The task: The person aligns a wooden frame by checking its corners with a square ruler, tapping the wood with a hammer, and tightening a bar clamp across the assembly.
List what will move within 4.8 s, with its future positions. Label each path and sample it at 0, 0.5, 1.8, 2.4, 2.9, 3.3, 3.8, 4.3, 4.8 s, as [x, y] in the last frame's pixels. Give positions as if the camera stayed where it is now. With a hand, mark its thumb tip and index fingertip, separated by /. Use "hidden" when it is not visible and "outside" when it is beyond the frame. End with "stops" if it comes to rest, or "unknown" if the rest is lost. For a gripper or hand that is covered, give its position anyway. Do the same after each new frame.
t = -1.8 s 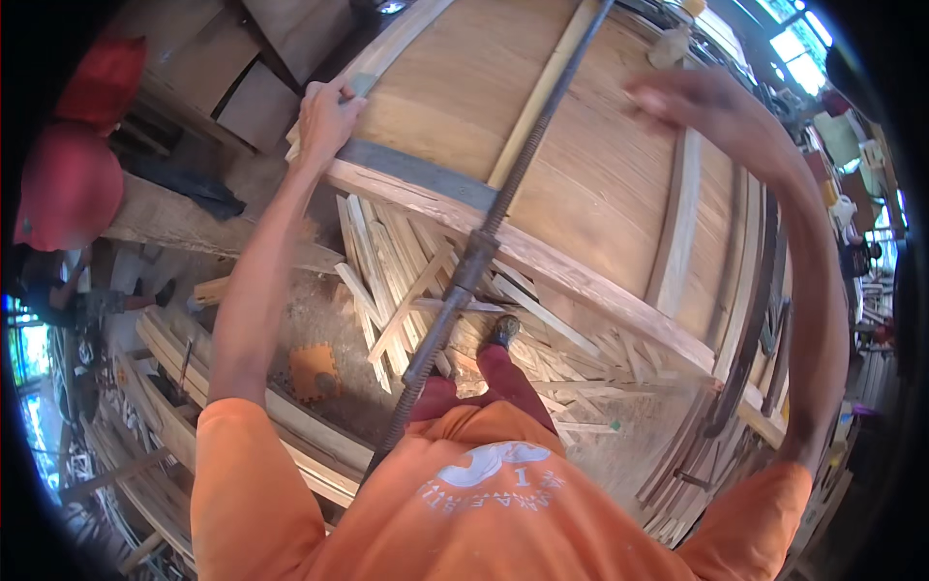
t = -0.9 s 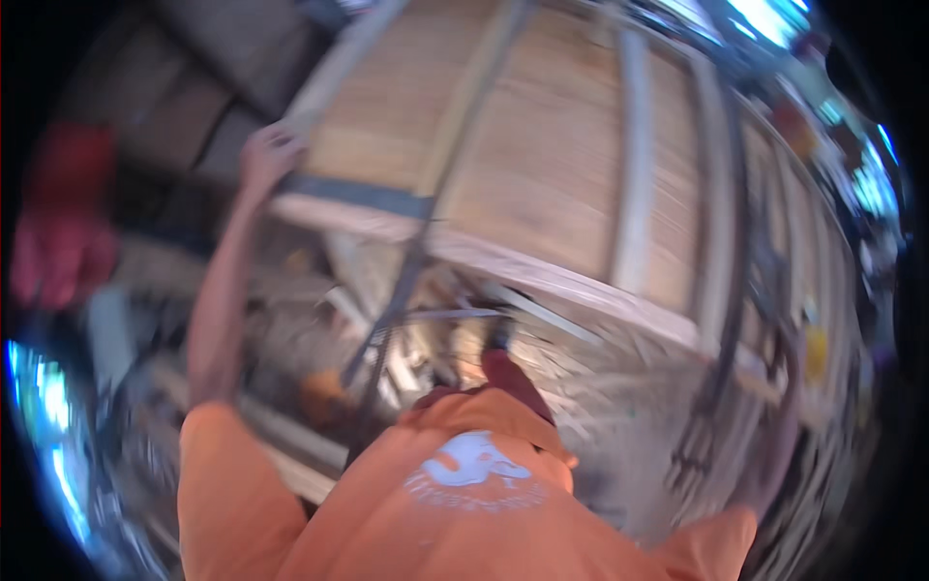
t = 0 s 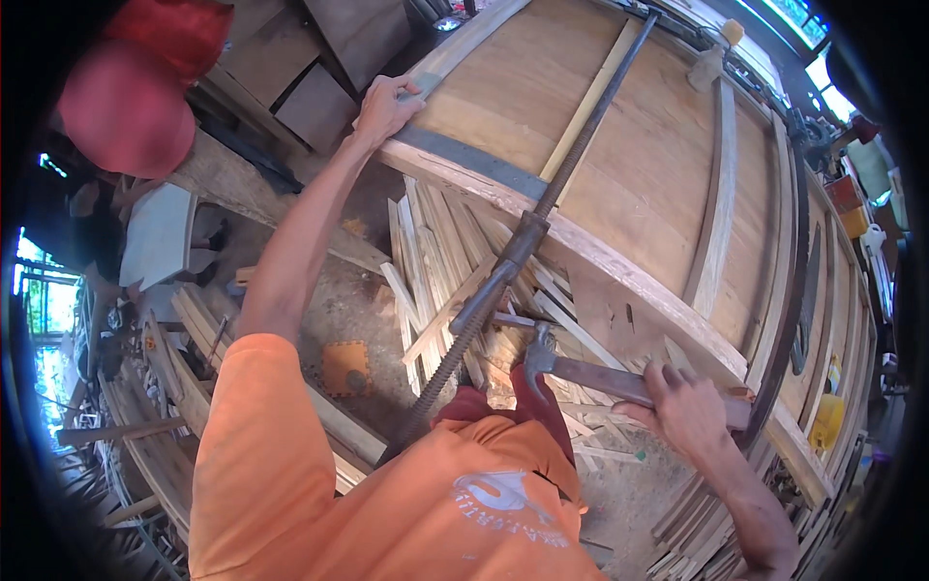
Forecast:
claw hammer with wooden handle: [617, 382] [642, 343] [623, 326] [643, 336] [559, 206] [422, 270] [407, 238] [426, 266] [442, 272]
metal try square: [447, 151] [453, 147] [461, 143] stops
left hand: [423, 101]/[414, 86] [423, 103]/[418, 86] [420, 101]/[420, 83] [423, 104]/[421, 81] [425, 104]/[428, 79] stops
right hand: [619, 409]/[658, 384] [637, 372]/[680, 354] [618, 360]/[659, 355] [649, 378]/[687, 360] [615, 209]/[627, 157] [471, 266]/[458, 201] [492, 194]/[502, 183] [481, 224]/[485, 202] [509, 210]/[511, 208]

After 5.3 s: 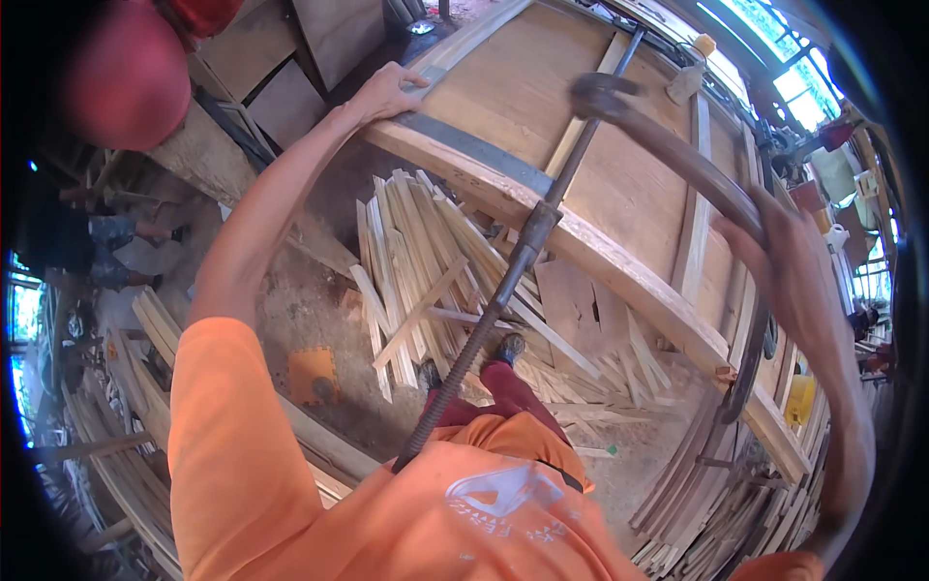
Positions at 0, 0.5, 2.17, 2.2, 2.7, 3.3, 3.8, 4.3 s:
claw hammer with wooden handle: [682, 157] [750, 325] [737, 317] [735, 314] [725, 323] [692, 311] [705, 298] [696, 287]
metal try square: [456, 141] [471, 153] [464, 161] [466, 161] [449, 159] [434, 170] [428, 173] [423, 174]
left hand: [419, 100]/[427, 77] [466, 140]/[479, 115] [464, 154]/[461, 133] [459, 155]/[456, 132] [434, 103]/[425, 69] [408, 98]/[389, 81] stops
right hand: [731, 228]/[749, 210] [733, 376]/[722, 392] [722, 367]/[709, 374] [722, 363]/[708, 369] [715, 363]/[700, 364] [702, 345]/[673, 341] [713, 328]/[687, 326] [709, 319]/[680, 319]

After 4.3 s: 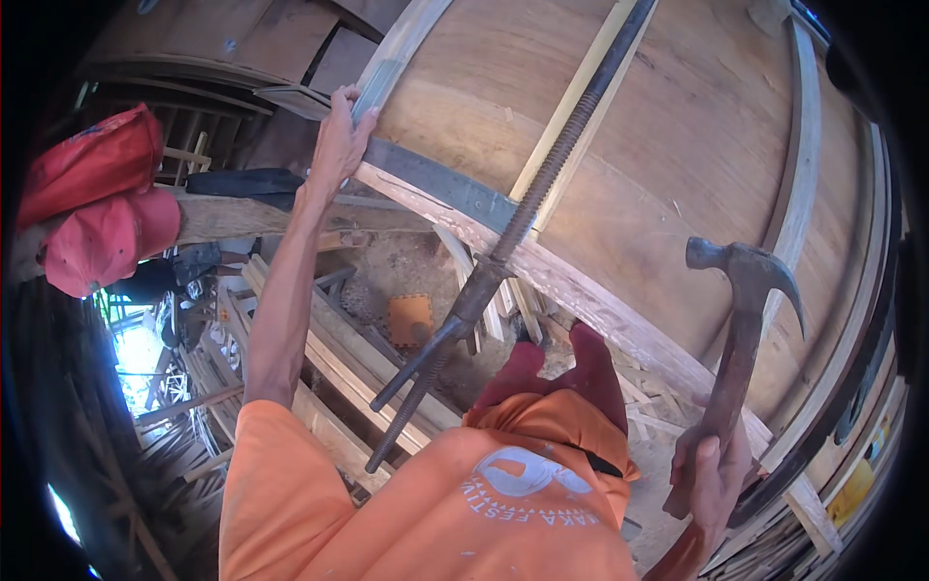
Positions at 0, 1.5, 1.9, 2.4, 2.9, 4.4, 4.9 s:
claw hammer with wooden handle: [734, 363] [736, 378] [733, 365] [720, 382] [723, 322] outside outside
metal try square: [424, 176] [436, 175] [448, 184] [439, 181] [451, 155] [465, 125] [468, 109]
left hand: [375, 103]/[356, 90] [432, 171]/[434, 152] [474, 178]/[474, 167] [475, 185]/[475, 169] [460, 99]/[437, 76] [409, 95]/[393, 64] [404, 84]/[391, 61]
right hand: [715, 431]/[702, 393] [702, 440]/[698, 402] [697, 430]/[692, 389] [683, 450]/[688, 405] [670, 423]/[676, 406] outside/[738, 544] outside

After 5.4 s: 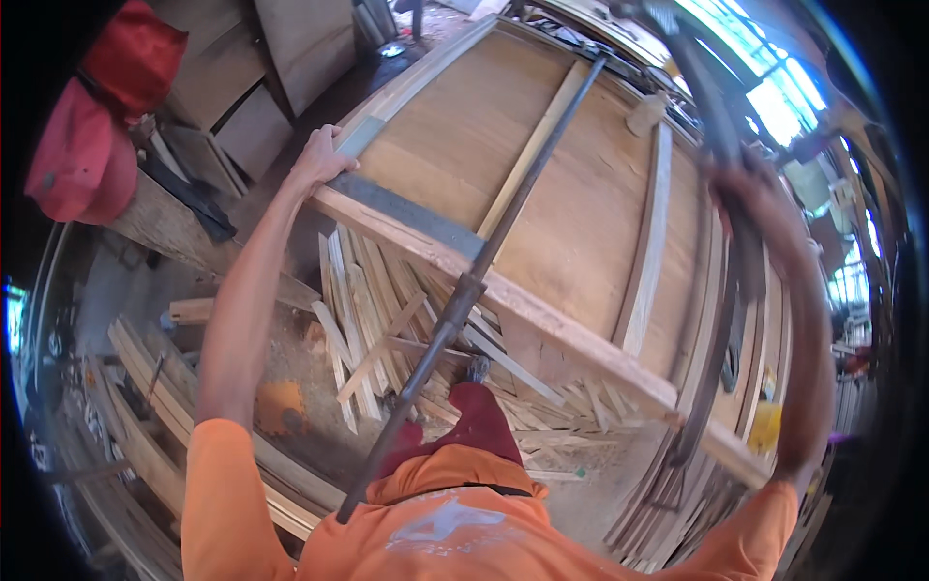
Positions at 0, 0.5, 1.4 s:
claw hammer with wooden handle: [721, 138] [624, 27] [600, 44]
metal try square: [389, 205] [364, 241] [350, 237]
left hand: [355, 161]/[338, 130] [335, 182]/[321, 139] [331, 195]/[315, 153]
right hand: [712, 160]/[713, 161] [634, 36]/[641, 31] [615, 53]/[615, 49]

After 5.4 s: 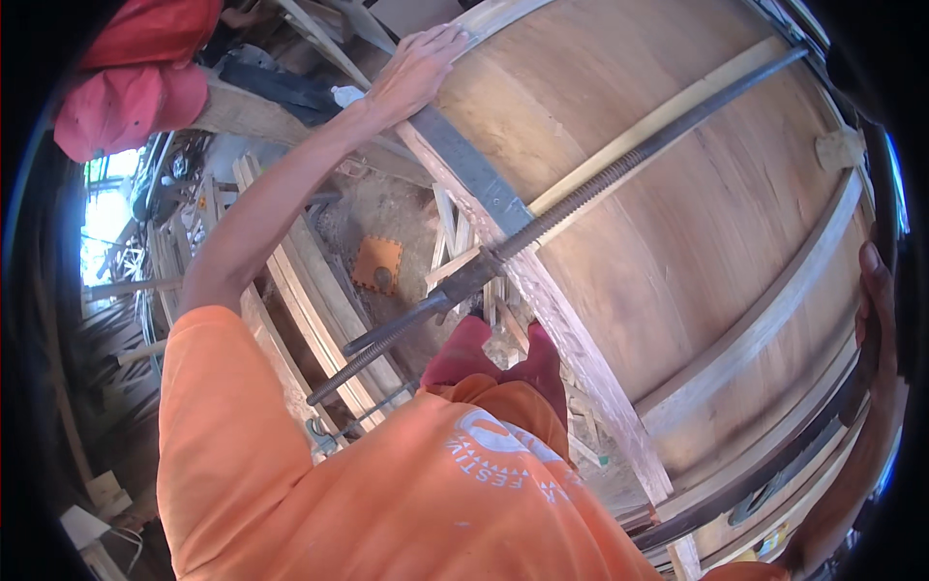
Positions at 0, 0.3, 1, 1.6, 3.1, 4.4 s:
claw hammer with wooden handle: [875, 240] [881, 298] [879, 328] [887, 353] [699, 418] outside
metal try square: [457, 153] [469, 170] [469, 163] [463, 155] [493, 130] [486, 133]
left hand: [453, 59]/[471, 29] [478, 158]/[491, 145] [491, 157]/[483, 145] [485, 161]/[499, 131] [464, 66]/[437, 45] [459, 71]/[425, 52]
right hand: [868, 237]/[876, 274] [875, 292]/[879, 320] [853, 343]/[860, 342] [846, 412]/[872, 371] [629, 466]/[650, 459] outside

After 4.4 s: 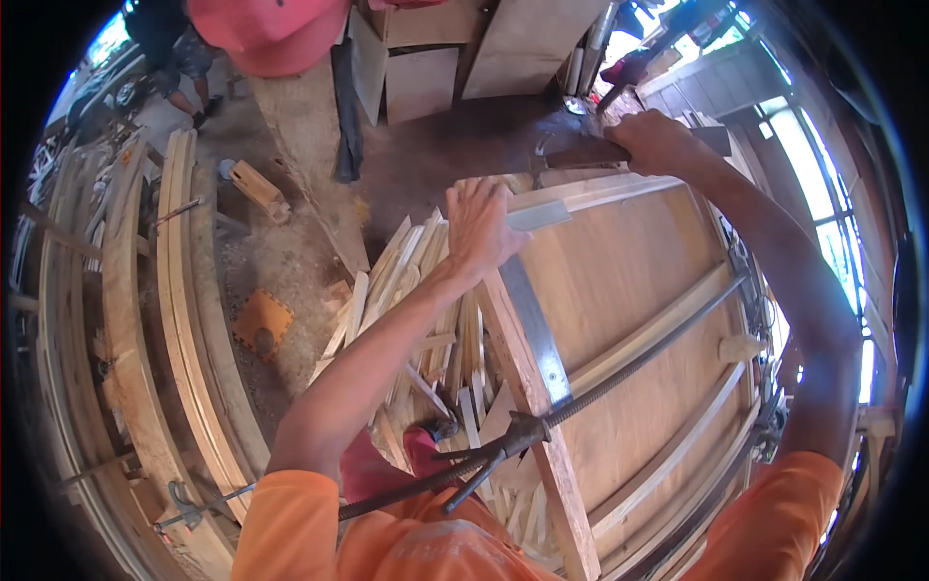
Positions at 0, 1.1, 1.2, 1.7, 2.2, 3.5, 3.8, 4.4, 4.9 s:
claw hammer with wooden handle: [602, 151] [548, 127] [554, 117] [557, 43] [631, 111] [674, 539] [668, 540] [653, 521] [639, 533]
metal try square: [523, 298] [537, 324] [537, 324] [537, 324] [537, 324] [520, 320] stops
left hand: [526, 230]/[507, 192] [512, 313]/[506, 332] [512, 313]/[509, 327] [513, 313]/[508, 328] [506, 318]/[488, 340] [537, 311]/[529, 302] [530, 307]/[520, 296] [533, 306]/[522, 292] [527, 299]/[517, 287]
right hand: [634, 150]/[623, 135] [603, 133]/[580, 118] [608, 117]/[584, 96] [608, 81]/[592, 59] [671, 153]/[665, 123] [633, 564]/[641, 554] [620, 568]/[626, 561] [615, 550]/[624, 546] [613, 562]/[617, 555]

